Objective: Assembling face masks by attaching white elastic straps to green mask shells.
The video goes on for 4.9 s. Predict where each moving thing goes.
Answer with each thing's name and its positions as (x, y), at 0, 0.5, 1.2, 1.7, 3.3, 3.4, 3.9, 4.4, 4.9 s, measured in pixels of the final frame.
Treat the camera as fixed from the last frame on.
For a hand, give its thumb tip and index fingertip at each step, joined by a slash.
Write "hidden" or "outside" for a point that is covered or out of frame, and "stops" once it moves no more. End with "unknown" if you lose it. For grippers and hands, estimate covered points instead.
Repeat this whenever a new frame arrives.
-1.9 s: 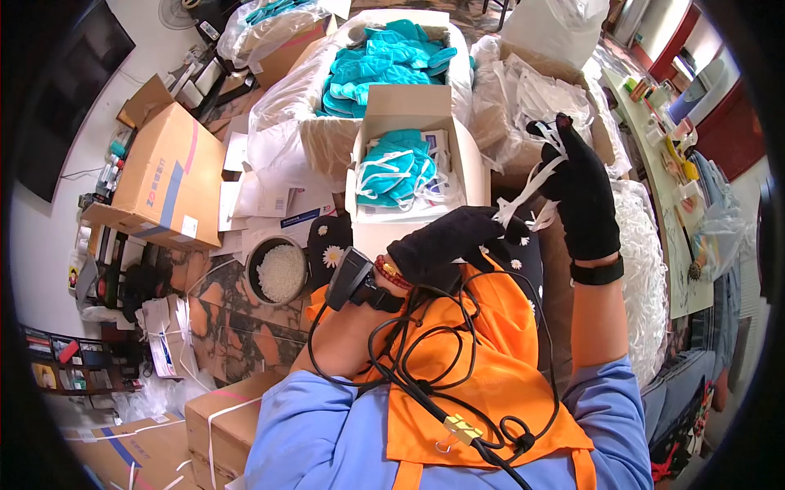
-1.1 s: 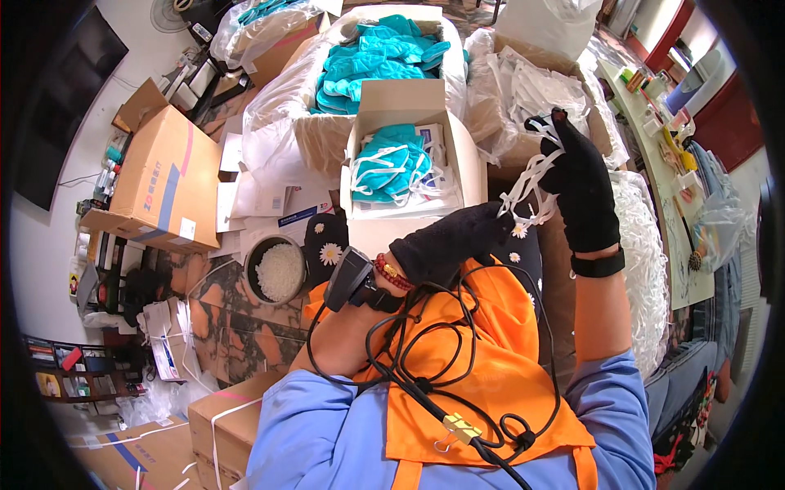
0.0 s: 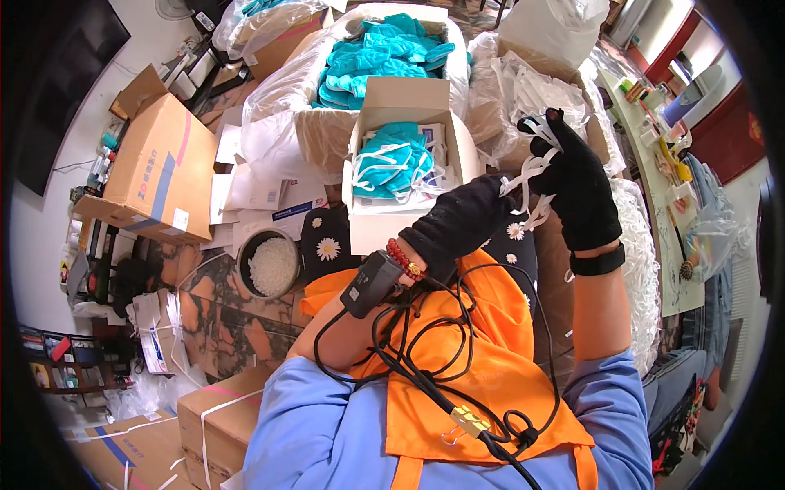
bunch of white elastic straps: (535, 168) (534, 163) (539, 170) (541, 187) (492, 277) (502, 273) (496, 294) (477, 303) (460, 285)
left hand: (511, 205)/(506, 188) (505, 195)/(506, 195) (521, 214)/(519, 203) (497, 228)/(498, 215) (495, 263)/(507, 236) (486, 268)/(497, 240) (482, 278)/(481, 266) (406, 293)/(408, 287) (443, 293)/(461, 261)
right hand: (549, 155)/(549, 112) (556, 149)/(555, 112) (566, 149)/(562, 118) (582, 159)/(573, 130) (491, 242)/(476, 187) (486, 253)/(466, 236) (499, 282)/(487, 301) (511, 313)/(507, 337) (457, 297)/(450, 308)

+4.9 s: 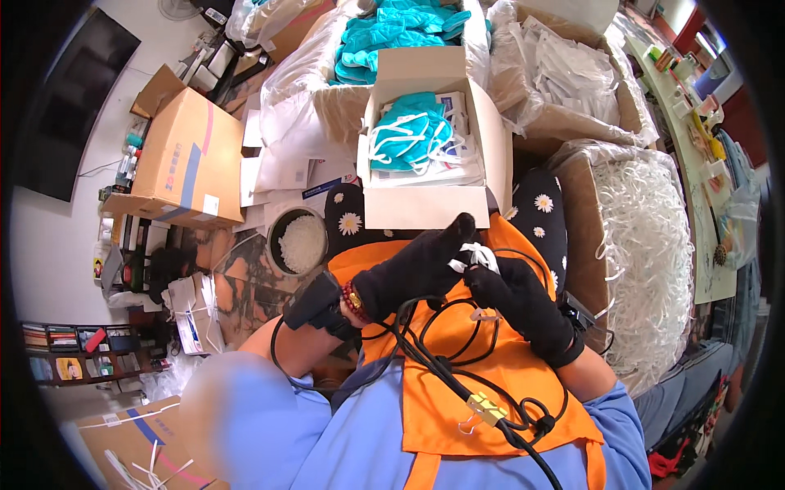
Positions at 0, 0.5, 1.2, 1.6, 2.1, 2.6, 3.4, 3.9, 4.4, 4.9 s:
bunch of white elastic straps: (478, 260) (501, 250) (527, 206) (471, 215) (465, 245) (480, 239) (490, 220) (491, 210) (561, 278) (513, 204)
left hand: (462, 268)/(481, 235) (475, 265)/(490, 242) (288, 251)/(288, 226) (290, 211)/(285, 195) (455, 239)/(458, 224) (440, 244)/(444, 235) (456, 217)/(457, 214) (473, 242)/(478, 218) (428, 259)/(428, 257) (445, 218)/(463, 224)
right hand: (474, 273)/(468, 285) (506, 250)/(506, 219) (529, 208)/(516, 196) (471, 222)/(460, 220) (466, 263)/(454, 243) (488, 240)/(476, 241) (512, 225)/(497, 227) (507, 210)/(490, 205) (601, 246)/(588, 220) (559, 161)/(534, 162)

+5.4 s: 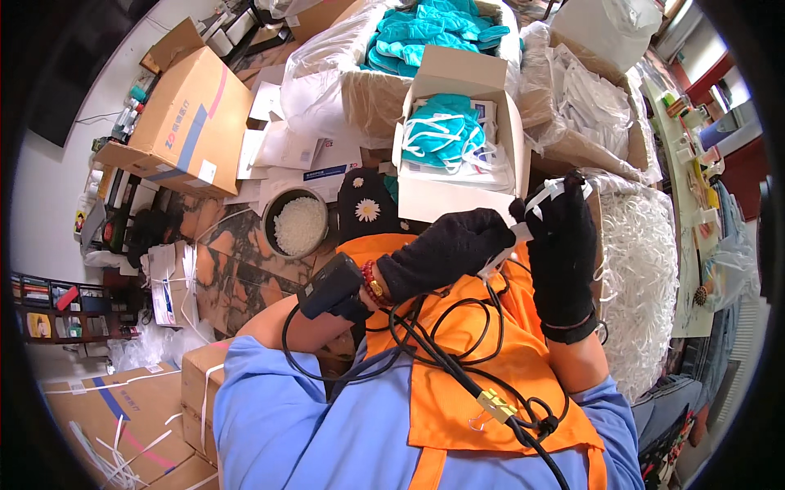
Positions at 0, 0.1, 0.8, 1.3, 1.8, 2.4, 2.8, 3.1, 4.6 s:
bunch of white elastic straps: (527, 220) (529, 222) (525, 224) (538, 243) (710, 270) hidden hidden hidden hidden
small open cardboard box: (460, 138) (460, 138) (460, 138) (460, 138) (460, 138) (460, 138) (462, 149) (464, 148) (476, 141)
small stack of teal masks: (444, 130) (444, 130) (444, 130) (444, 130) (444, 130) (444, 130) (457, 139) (467, 135) (552, 68)
left hand: (505, 247)/(507, 246) (504, 253)/(504, 251) (509, 240)/(512, 235) (463, 266)/(465, 262) (300, 203)/(297, 195) (442, 114)/(441, 93) (459, 139)/(441, 111) (467, 138)/(450, 119) (482, 92)/(481, 57)
right hand: (547, 200)/(553, 177) (565, 194)/(552, 183) (538, 196)/(529, 203) (545, 215)/(532, 227) (694, 275)/(702, 263) (556, 184)/(555, 169) (454, 228)/(460, 195) (455, 223)/(461, 193) (584, 85)/(572, 72)

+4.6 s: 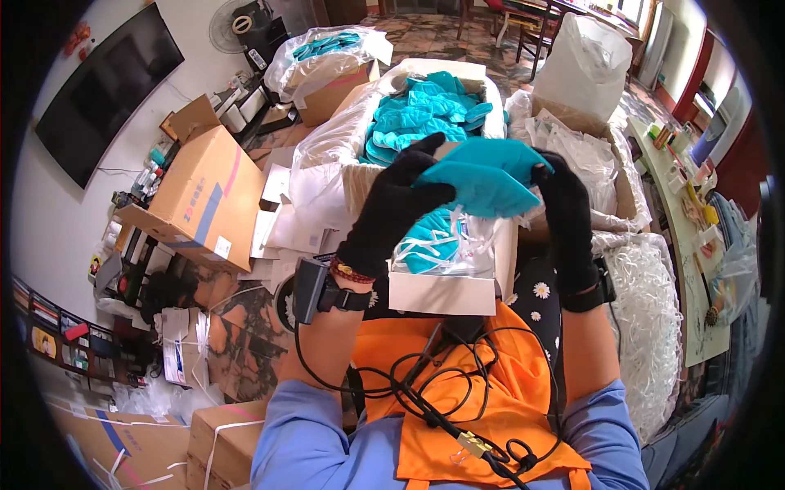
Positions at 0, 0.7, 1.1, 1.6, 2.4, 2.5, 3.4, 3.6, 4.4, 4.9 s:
small stack of teal masks: (486, 178) (480, 198) (463, 205) (464, 215) (515, 277) (492, 248) (538, 269) (512, 246) (484, 241) (525, 300)
bunch of white elastic straps: hidden hidden hidden (485, 244) (560, 245) (539, 258) (498, 355) (487, 328) (512, 285) (550, 244)
left hand: (449, 193)/(447, 160) (485, 230)/(481, 211) (469, 222)/(470, 218) (462, 232)/(468, 244) (521, 299)/(517, 290) (506, 274)/(503, 281) (500, 257)/(525, 264) (496, 269)/(524, 292) (484, 261)/(480, 255) (516, 306)/(515, 293)
right hand: (541, 166)/(531, 155) (493, 222)/(479, 222) (482, 238)/(474, 251) (481, 254)/(473, 267) (580, 209)/(577, 223) (572, 207)/(563, 219) (504, 263)/(494, 247) (525, 249)/(511, 235) (516, 264)/(503, 273) (559, 241)/(564, 224)

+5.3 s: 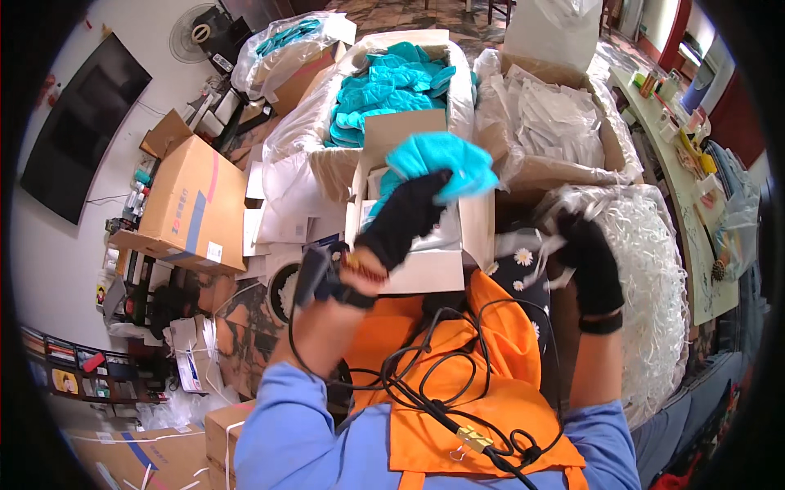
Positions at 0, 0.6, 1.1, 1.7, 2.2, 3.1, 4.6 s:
bunch of white elastic straps: (540, 243) (526, 210) (522, 222) (512, 229) (517, 227) (515, 237) (487, 226)
left hand: (448, 171)/(452, 187) (503, 212)/(522, 204) (502, 247)/(515, 250) (520, 250)/(523, 253) (504, 254)/(498, 240) (496, 256)/(504, 252) (497, 235)/(512, 236)
right hand: (575, 229)/(574, 201) (539, 185)/(516, 188) (554, 172)/(528, 175) (528, 180)/(511, 181) (538, 188)/(523, 177) (531, 190)/(513, 170) (594, 220)/(592, 212)

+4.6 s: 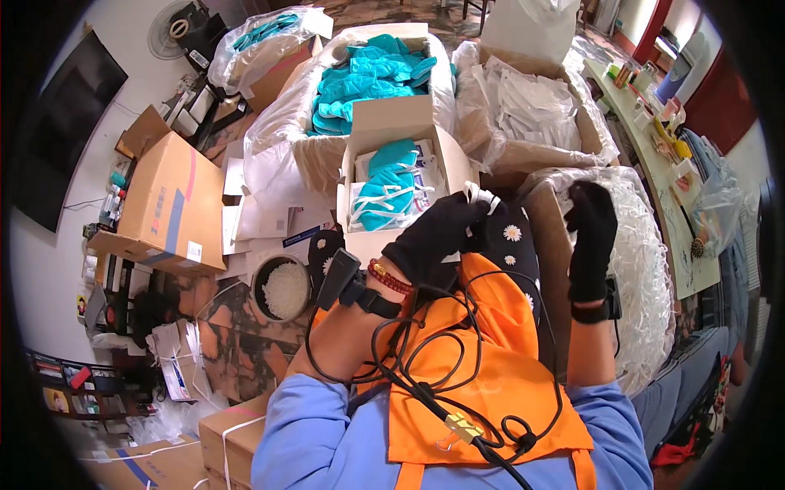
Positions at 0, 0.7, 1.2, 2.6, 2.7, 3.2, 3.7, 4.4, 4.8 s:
bunch of white elastic straps: (481, 198) (506, 206) (518, 224) (490, 246) (498, 255) (478, 289) (487, 307) (500, 320) (508, 327)
left hand: (491, 205)/(504, 208) (503, 259)/(495, 253) (503, 248)/(507, 262) (477, 268)/(482, 250) (484, 277)/(491, 259) (461, 295)/(465, 288) (469, 308)/(474, 317) (467, 414)/(477, 402) (472, 334)/(482, 325)
right hand: (579, 191)/(576, 185) (494, 220)/(485, 213) (532, 198)/(506, 196) (588, 212)/(599, 196) (530, 236)/(550, 188) (470, 304)/(461, 302) (486, 317)/(481, 318) (505, 420)/(490, 400) (522, 317)/(507, 310)

